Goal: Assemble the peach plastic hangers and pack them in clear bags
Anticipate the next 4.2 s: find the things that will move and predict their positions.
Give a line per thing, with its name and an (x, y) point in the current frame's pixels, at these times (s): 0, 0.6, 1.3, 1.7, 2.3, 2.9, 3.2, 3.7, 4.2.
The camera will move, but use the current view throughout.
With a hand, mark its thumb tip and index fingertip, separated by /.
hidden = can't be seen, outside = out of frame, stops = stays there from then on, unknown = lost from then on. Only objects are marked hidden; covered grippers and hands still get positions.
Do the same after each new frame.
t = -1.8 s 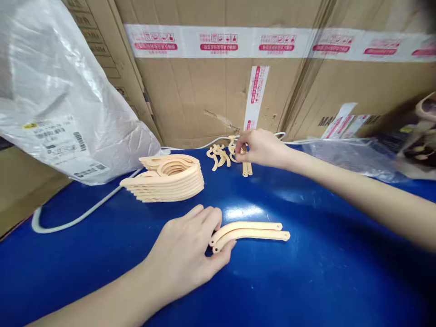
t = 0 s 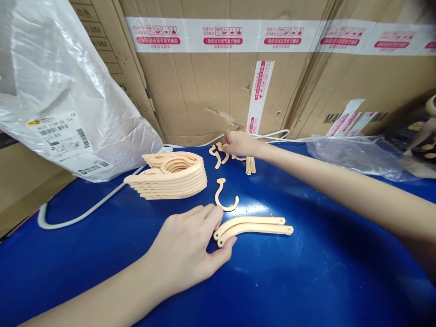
small wavy peach hanger clip: (229, 150) (249, 181) (235, 209) (242, 207) (242, 209) (240, 205) (250, 187) (253, 188) (254, 193)
small wavy peach hanger clip: (231, 146) (251, 176) (237, 200) (249, 196) (250, 200) (248, 196) (258, 179) (255, 180) (256, 182)
left hand: (226, 233)/(214, 236) (228, 232)/(215, 234) (248, 225)/(246, 216) (244, 228)/(248, 228) (232, 216)/(246, 211) (227, 211)/(232, 205) (226, 213)/(230, 195) (228, 230)/(224, 231) (233, 230)/(234, 218)
right hand: (225, 148)/(225, 146) (262, 174)/(258, 172) (259, 242)/(235, 223) (263, 233)/(252, 226) (256, 210)/(259, 207) (258, 198)/(257, 198) (265, 180)/(263, 181) (263, 180)/(261, 181) (263, 180)/(270, 185)

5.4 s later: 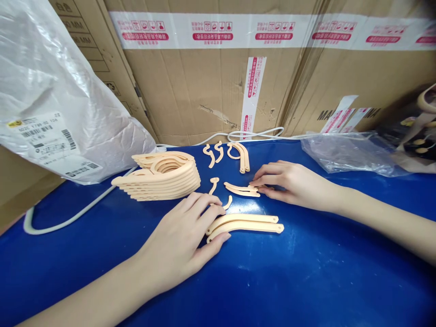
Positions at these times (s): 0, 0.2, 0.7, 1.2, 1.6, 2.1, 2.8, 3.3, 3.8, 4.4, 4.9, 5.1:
peach plastic hanger hook: (213, 193) (213, 193) (213, 194) (211, 198) (211, 198) (206, 199) (238, 254) (246, 223) (258, 174) (256, 178) stops
long curved peach hanger arm: (245, 226) (245, 226) (245, 226) (245, 226) (245, 226) (245, 226) (245, 226) (245, 226) (245, 226) (249, 232) (239, 249) (210, 255)
left hand: (226, 233)/(227, 217) (225, 231)/(227, 218) (207, 214)/(223, 208) (211, 212)/(214, 212) (210, 212)/(213, 213) (210, 213)/(216, 212) (240, 285)/(251, 288) (230, 272)/(253, 263) (225, 237)/(220, 233) (224, 231)/(218, 233) (222, 211)/(217, 215) (217, 200)/(220, 218)
right hand: (259, 190)/(250, 190) (260, 188)/(253, 190) (262, 183)/(251, 184) (262, 189)/(250, 190) (258, 195)/(247, 198) (259, 195)/(248, 199) (261, 244)/(230, 228) (255, 213)/(253, 210) (252, 190)/(254, 195) (248, 193)/(251, 199) (247, 195)/(251, 204) (247, 194)/(251, 205)

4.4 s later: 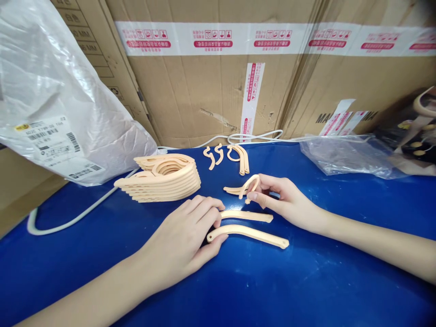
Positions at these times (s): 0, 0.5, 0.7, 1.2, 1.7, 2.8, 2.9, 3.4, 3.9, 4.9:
peach plastic hanger hook: (255, 180) (252, 181) (252, 181) (250, 180) (249, 181) (248, 190) (248, 190) (250, 186) (255, 181) (253, 183)
long curved peach hanger arm: (248, 233) (237, 248) (209, 254) (206, 220) (201, 220) (209, 221) (212, 220) (218, 222) (217, 219) (207, 216)
left hand: (223, 231)/(218, 234) (221, 212)/(216, 216) (216, 201)/(219, 218) (215, 212)/(204, 216) (217, 221)/(208, 217) (214, 226)/(217, 217) (216, 226)/(216, 219) (224, 229)/(227, 220) (218, 225)/(231, 218) (216, 224)/(237, 208)
right hand: (247, 195)/(250, 200) (245, 196)/(250, 205) (246, 196)/(250, 206) (246, 194)/(253, 207) (248, 196)/(253, 207) (244, 207)/(251, 214) (244, 209)/(250, 215) (246, 203)/(246, 198) (246, 201)/(245, 189) (247, 197)/(246, 189)

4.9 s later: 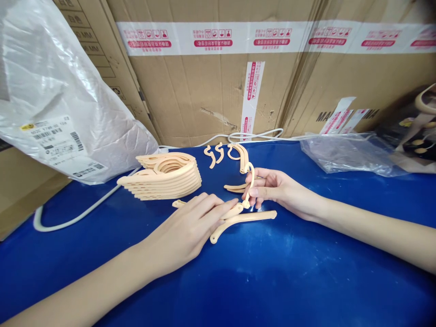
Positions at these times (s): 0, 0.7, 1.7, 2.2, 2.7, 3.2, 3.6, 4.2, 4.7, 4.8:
left hand: (217, 221)/(238, 205) (213, 221)/(236, 207) (214, 222)/(239, 208) (212, 223)/(240, 210) (214, 222)/(241, 212) (217, 224)/(240, 215) (214, 221)/(240, 211) (215, 220)/(239, 207) (213, 218)/(235, 206) (214, 216)/(233, 202)
right hand: (248, 194)/(246, 187) (245, 198)/(244, 188) (248, 194)/(239, 175) (248, 201)/(236, 181) (248, 201)/(235, 181) (248, 202)/(235, 176) (248, 199)/(235, 171) (248, 198)/(235, 170) (246, 199)/(236, 176) (246, 199)/(239, 178)

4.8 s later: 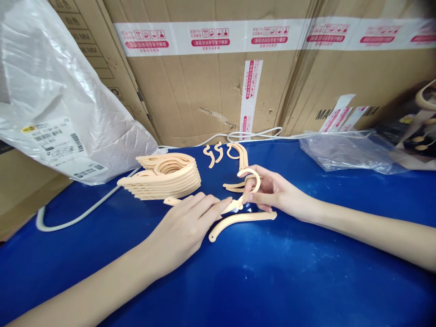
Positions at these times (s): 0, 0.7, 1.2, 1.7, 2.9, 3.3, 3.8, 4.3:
peach plastic hanger hook: (257, 180) (231, 178) (230, 178) (228, 181) (229, 190) (231, 192) stops
long curved peach hanger arm: (202, 208) (207, 224) (207, 226) (197, 239) (195, 248) (196, 252) stops
long curved peach hanger arm: (241, 218) (243, 220) (248, 216) (259, 220) (258, 216) (260, 219) (260, 223) (261, 226)
left hand: (213, 215)/(231, 201) (224, 217)/(222, 210) (223, 222)/(221, 212) (227, 213)/(224, 216) (228, 214)/(218, 245) (231, 220)/(232, 239) (230, 223)/(240, 233) (232, 224)/(241, 231)
right hand: (244, 197)/(237, 177) (239, 225)/(234, 217) (245, 215)/(244, 223) (244, 231)/(250, 226) (241, 227)/(248, 223) (240, 229)/(252, 224) (241, 236)/(250, 229) (240, 240)/(253, 230)

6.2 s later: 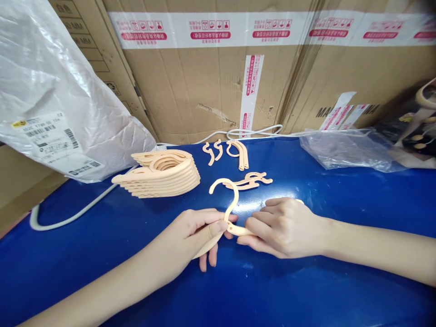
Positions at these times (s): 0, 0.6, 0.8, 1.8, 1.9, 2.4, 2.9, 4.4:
peach plastic hanger hook: (235, 192) (236, 193) (240, 192) (242, 197) (242, 198) (235, 196) (242, 186) (259, 180)
long curved peach hanger arm: (198, 253) (200, 253) (181, 253) (181, 235) (181, 235) (187, 234) (232, 240) (256, 206)
long curved peach hanger arm: (264, 226) (265, 226) (264, 222) (256, 213) (254, 211) (243, 208) (245, 180) (255, 168)
left hand: (233, 222)/(232, 243) (232, 221)/(230, 244) (227, 238)/(225, 241) (223, 235)/(230, 223) (222, 237)/(231, 227) (226, 243)/(226, 238) (228, 244)/(235, 233) (261, 226)/(254, 184)
right hand: (242, 239)/(257, 232) (242, 239)/(252, 230) (240, 238)/(256, 229) (248, 245)/(256, 239) (249, 244)/(251, 236) (242, 237)/(236, 216) (248, 195)/(249, 198) (269, 172)/(266, 178)

